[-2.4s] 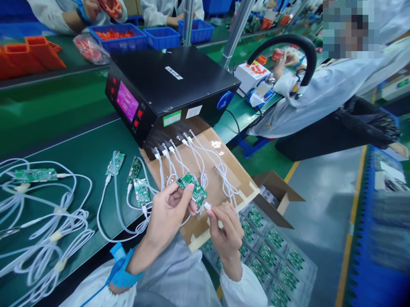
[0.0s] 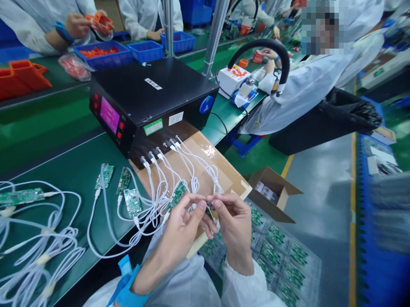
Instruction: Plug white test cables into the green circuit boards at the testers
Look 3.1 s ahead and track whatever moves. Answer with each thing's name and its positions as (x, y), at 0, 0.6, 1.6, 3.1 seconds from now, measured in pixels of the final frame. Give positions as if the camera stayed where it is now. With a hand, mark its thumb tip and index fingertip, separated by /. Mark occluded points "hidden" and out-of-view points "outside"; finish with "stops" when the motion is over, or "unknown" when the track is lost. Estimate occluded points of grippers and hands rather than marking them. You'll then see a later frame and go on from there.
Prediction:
green circuit board: (210, 212) (212, 212) (219, 211) (226, 210)
white test cable: (216, 227) (217, 226) (223, 224) (228, 231)
left hand: (211, 199)/(209, 202) (215, 198)/(209, 204) (225, 200)/(215, 206) (227, 189)/(220, 202)
right hand: (212, 201)/(216, 198) (213, 203)/(217, 200) (222, 201)/(220, 203) (223, 228)/(216, 225)

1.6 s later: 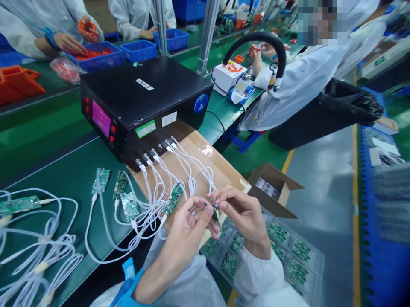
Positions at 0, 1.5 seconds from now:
white test cable: (220, 226) (227, 231)
left hand: (220, 202)/(212, 208) (223, 191)/(216, 203)
right hand: (219, 202)/(216, 205) (222, 228)/(214, 226)

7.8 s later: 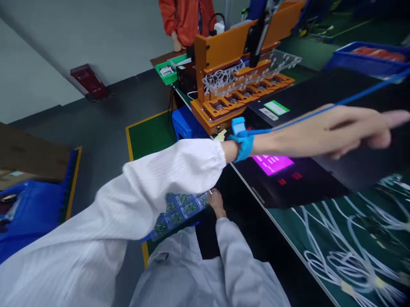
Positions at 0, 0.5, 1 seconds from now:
clear tray of circuit boards: (179, 211) (169, 196) (168, 199)
left hand: (400, 114)/(375, 150) (200, 149)/(191, 163) (185, 156)/(179, 170)

